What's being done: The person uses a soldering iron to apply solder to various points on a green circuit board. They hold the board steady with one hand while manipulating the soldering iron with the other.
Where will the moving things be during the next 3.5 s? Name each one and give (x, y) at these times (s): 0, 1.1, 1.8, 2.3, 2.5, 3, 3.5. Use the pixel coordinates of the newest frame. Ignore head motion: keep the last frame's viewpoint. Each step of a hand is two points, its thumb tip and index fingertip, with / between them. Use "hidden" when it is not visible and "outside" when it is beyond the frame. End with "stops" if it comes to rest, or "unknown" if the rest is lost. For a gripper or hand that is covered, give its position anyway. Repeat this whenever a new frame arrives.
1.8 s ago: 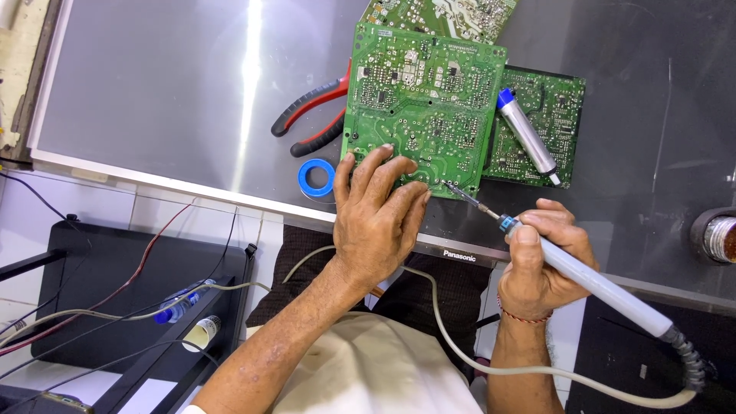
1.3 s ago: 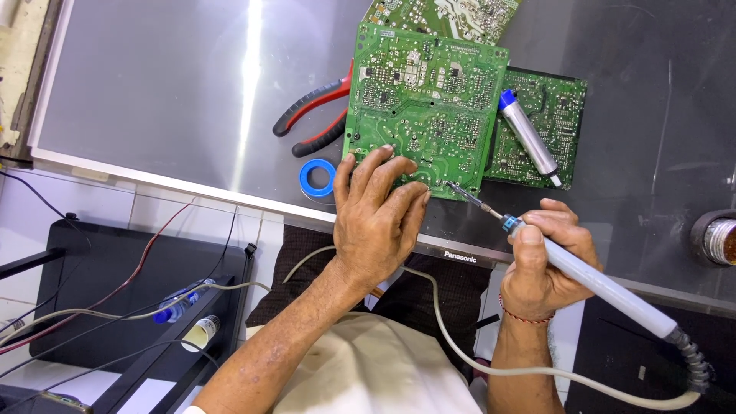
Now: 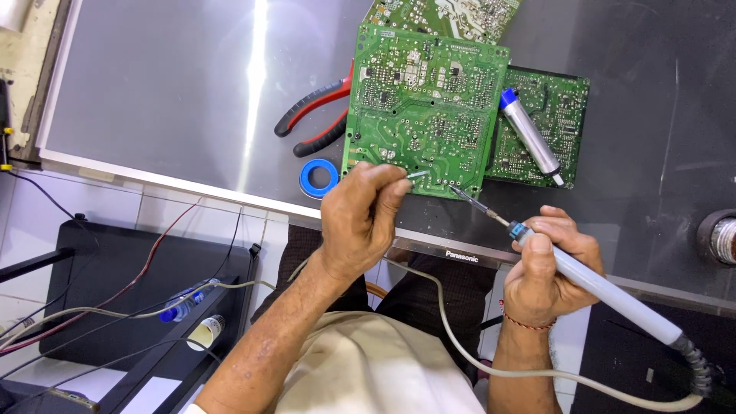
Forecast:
soldering iron with pale blue-grey handle: (582, 275) (572, 268) stops
left hand: (404, 188)/(408, 178) (412, 177)/(416, 180) stops
right hand: (536, 236)/(537, 233) (522, 227)/(524, 223) (520, 225)/(522, 221) stops

